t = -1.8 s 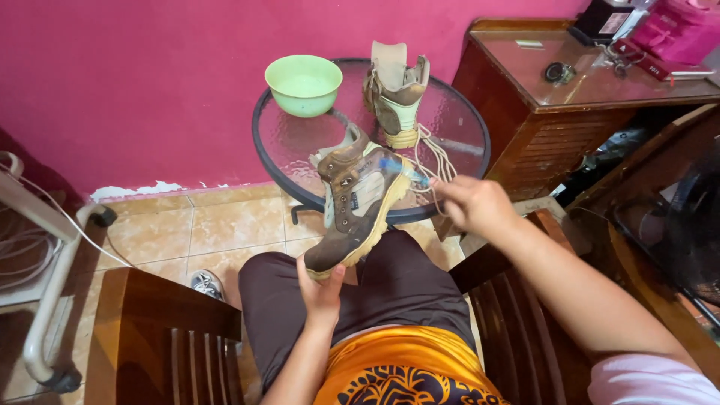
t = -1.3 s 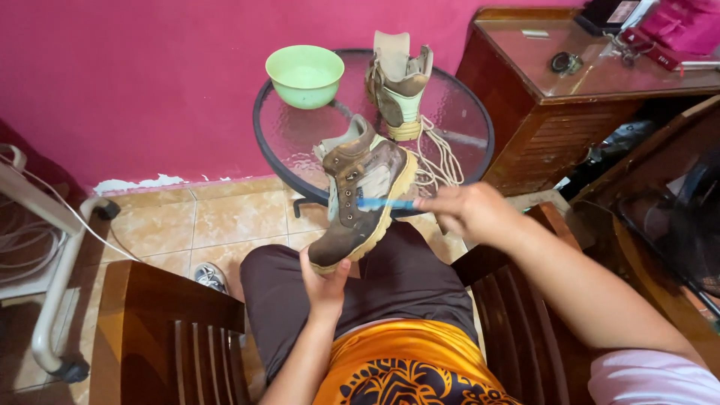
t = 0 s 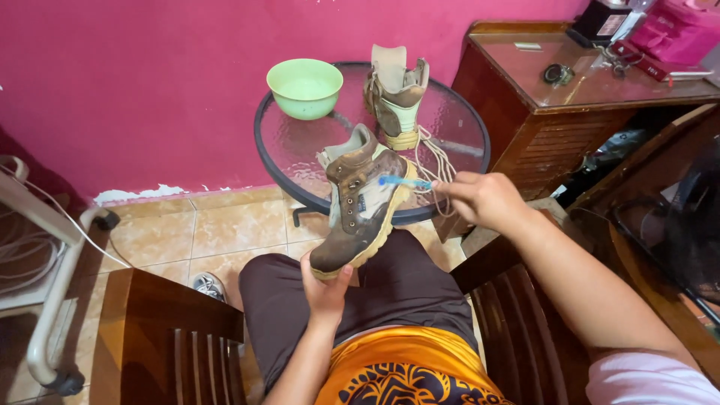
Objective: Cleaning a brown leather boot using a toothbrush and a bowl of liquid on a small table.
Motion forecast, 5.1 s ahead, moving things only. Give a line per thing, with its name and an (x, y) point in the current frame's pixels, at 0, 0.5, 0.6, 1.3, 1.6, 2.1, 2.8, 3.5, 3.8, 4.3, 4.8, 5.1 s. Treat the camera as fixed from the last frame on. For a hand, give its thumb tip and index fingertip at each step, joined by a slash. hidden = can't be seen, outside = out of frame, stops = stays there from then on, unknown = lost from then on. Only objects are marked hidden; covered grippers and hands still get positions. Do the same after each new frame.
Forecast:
blue toothbrush: (408, 182) (405, 190) (386, 223) (399, 193) (424, 161) (404, 180) (421, 169) (421, 168) (412, 175) (401, 163) (408, 161) (409, 160)
left hand: (359, 265)/(327, 248) (357, 264)/(326, 248) (361, 265)/(328, 248) (348, 262)/(321, 247) (345, 262)/(318, 246) (332, 254)/(313, 243) (334, 254)/(315, 244) (332, 253)/(315, 243) (334, 253)/(316, 244) (341, 261)/(319, 246) (345, 262)/(321, 247) (347, 264)/(322, 247)
right hand: (453, 197)/(437, 191) (446, 220)/(432, 203) (433, 241)/(415, 232) (442, 207)/(428, 203) (456, 186)/(444, 176) (441, 200)/(429, 194) (457, 190)/(447, 184) (451, 192)/(446, 189) (448, 194)/(439, 191) (434, 195)/(420, 182) (436, 189)/(425, 177) (438, 186)/(428, 176)

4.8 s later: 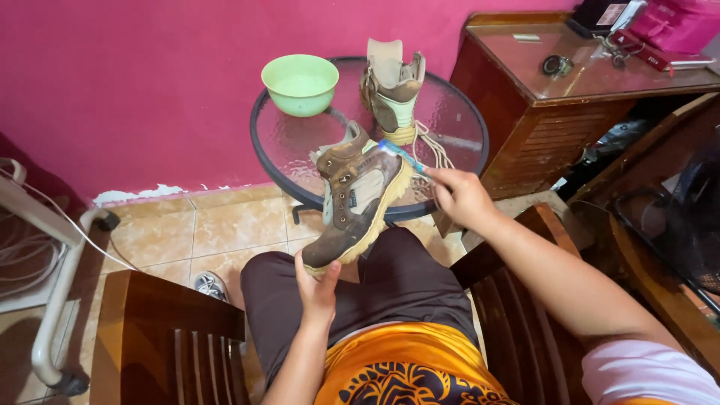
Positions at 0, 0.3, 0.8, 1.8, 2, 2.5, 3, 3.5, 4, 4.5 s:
blue toothbrush: (405, 158) (406, 156) (385, 179) (401, 168) (404, 169) (417, 164) (403, 168) (405, 172) (415, 173) (409, 181)
right hand: (434, 185)/(422, 173) (436, 182)/(425, 172) (426, 204)/(413, 198) (438, 190)/(426, 186) (432, 194)/(422, 187) (438, 186)/(431, 174) (429, 201)/(420, 191) (434, 199)/(426, 192) (449, 196)/(440, 190) (451, 199)/(440, 195)

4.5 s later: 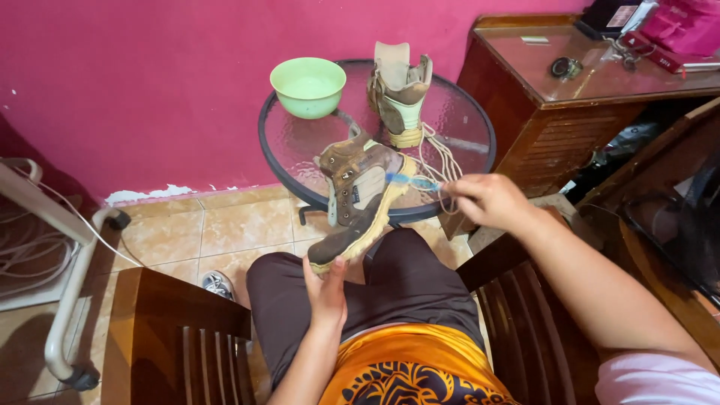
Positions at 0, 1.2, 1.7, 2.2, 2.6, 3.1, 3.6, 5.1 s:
blue toothbrush: (414, 181) (412, 194) (391, 228) (416, 193) (413, 191) (400, 211) (385, 236) (381, 246)
left hand: (341, 252)/(322, 244) (355, 258)/(328, 246) (363, 261)/(332, 248) (369, 261)/(337, 249) (370, 260)/(336, 248) (371, 263)/(337, 250) (368, 261)/(336, 248) (357, 256)/(328, 245)
right hand: (456, 199)/(445, 196) (452, 222)/(436, 211) (437, 251)/(426, 243) (458, 224)/(444, 210) (457, 220)/(446, 207) (445, 238)/(429, 224) (435, 256)/(419, 248) (430, 264)/(418, 260)

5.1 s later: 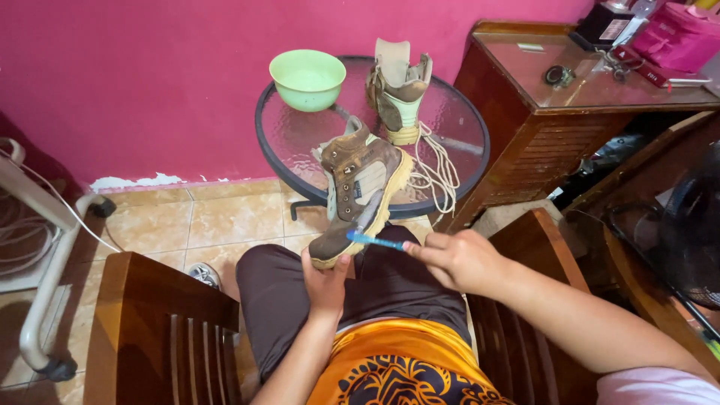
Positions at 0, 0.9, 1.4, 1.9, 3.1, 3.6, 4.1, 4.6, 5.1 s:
blue toothbrush: (378, 241) (392, 221) (398, 213) (394, 213) (400, 197) (383, 233) (398, 201) (385, 228) (383, 209)
left hand: (353, 251)/(324, 240) (350, 251)/(322, 241) (350, 251)/(321, 240) (348, 251)/(319, 238) (347, 251)/(320, 238) (356, 254)/(326, 242) (370, 265)/(322, 240) stops
right hand: (425, 260)/(414, 256) (439, 246)/(430, 237) (443, 243)/(429, 227) (438, 242)/(434, 239) (444, 220)/(425, 211) (429, 249)/(418, 243) (442, 229)/(428, 214) (432, 243)/(421, 234) (433, 232)/(411, 222)

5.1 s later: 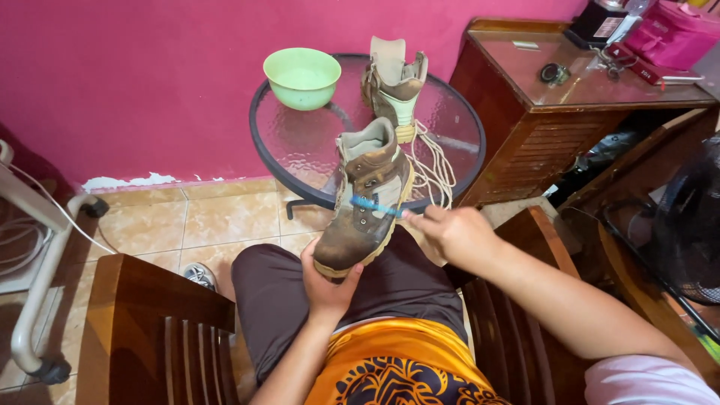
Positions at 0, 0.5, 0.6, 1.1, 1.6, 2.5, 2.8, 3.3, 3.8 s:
blue toothbrush: (379, 208) (388, 203) (387, 208) (395, 214) (386, 225) (391, 166) (401, 142) (366, 153) (388, 142)
left hand: (365, 264)/(320, 237) (364, 265)/(317, 235) (367, 264)/(320, 235) (366, 265)/(319, 235) (348, 257)/(313, 235) (345, 254)/(314, 237) (334, 252)/(310, 237) (349, 253)/(318, 237) (346, 259)/(317, 236)
right hand: (429, 231)/(407, 220) (437, 223)/(420, 211) (437, 229)/(417, 218) (447, 226)/(425, 221) (434, 239)/(422, 239) (431, 193)/(415, 184) (435, 172)/(421, 160) (407, 183)/(390, 169) (432, 175)/(410, 156)

